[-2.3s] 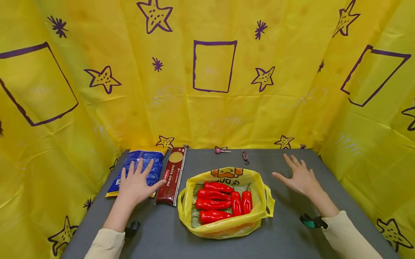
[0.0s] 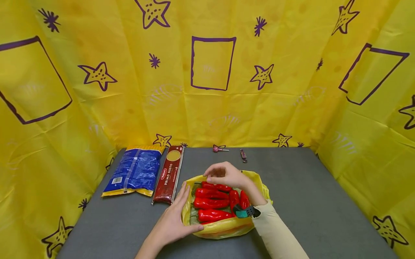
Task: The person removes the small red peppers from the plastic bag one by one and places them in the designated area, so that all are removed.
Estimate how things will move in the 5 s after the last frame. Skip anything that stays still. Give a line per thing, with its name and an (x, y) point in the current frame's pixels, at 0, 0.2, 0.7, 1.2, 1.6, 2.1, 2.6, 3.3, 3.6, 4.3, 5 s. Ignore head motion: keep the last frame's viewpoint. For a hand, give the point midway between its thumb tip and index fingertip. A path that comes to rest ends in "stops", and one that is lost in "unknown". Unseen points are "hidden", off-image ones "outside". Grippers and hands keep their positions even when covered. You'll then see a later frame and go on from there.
small red pepper: (216, 186) (216, 186) (210, 185) (210, 185) (211, 184) (211, 184) (212, 183) (218, 176) (216, 172) (229, 169) (259, 162)
right hand: (204, 181) (201, 188) (202, 182) (204, 186) (204, 188) (204, 187) (204, 184) (205, 176) (203, 170) (219, 161) (257, 151)

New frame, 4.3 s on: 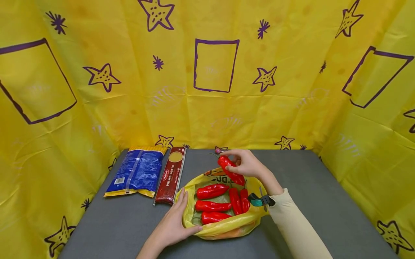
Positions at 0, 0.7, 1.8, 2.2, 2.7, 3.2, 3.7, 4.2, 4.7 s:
small red pepper: (231, 170) (261, 164) (264, 175) stops
right hand: (221, 163) (259, 153) (262, 166) (262, 165) (263, 164) (264, 157) (255, 150) (245, 149) (220, 157)

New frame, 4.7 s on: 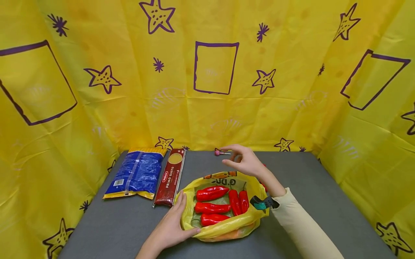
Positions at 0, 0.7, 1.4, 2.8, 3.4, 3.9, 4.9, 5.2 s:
small red pepper: (212, 194) (212, 194) (211, 194) (211, 194) (212, 195) (219, 196) (240, 185) (250, 180)
right hand: (219, 158) (198, 179) (200, 193) (200, 197) (199, 197) (205, 197) (229, 179) (240, 173)

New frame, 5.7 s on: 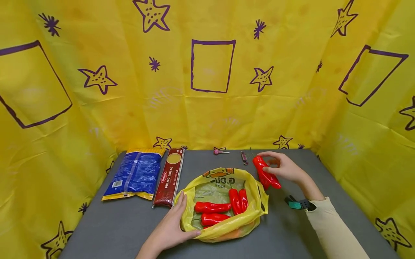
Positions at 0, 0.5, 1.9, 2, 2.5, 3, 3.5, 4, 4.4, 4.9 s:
small red pepper: (267, 172) (281, 172) stops
right hand: (259, 164) (276, 164) (279, 165) (279, 165) (279, 166) (280, 165) (278, 157) (253, 151) (232, 154) (212, 163)

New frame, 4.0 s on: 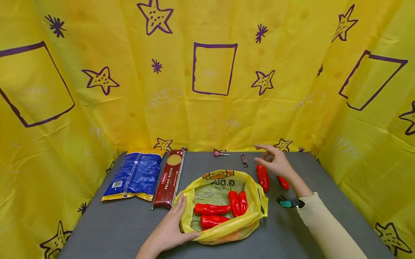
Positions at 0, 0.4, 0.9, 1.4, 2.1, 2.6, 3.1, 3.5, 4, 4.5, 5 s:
small red pepper: (212, 209) (212, 209) (212, 209) (212, 209) (212, 209) (212, 210) (213, 209) (213, 207) (213, 206) (216, 203) (220, 202)
right hand: (253, 154) (232, 156) (211, 165) (199, 178) (193, 201) (196, 211) (196, 209) (196, 205) (197, 207) (198, 203) (204, 201)

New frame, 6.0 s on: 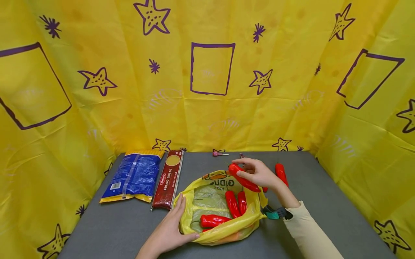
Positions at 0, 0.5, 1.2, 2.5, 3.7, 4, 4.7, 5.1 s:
small red pepper: (243, 178) (267, 171) (285, 172) (300, 177) stops
right hand: (233, 169) (261, 160) (283, 159) (300, 168) (301, 166) (296, 162) (267, 157) (243, 161)

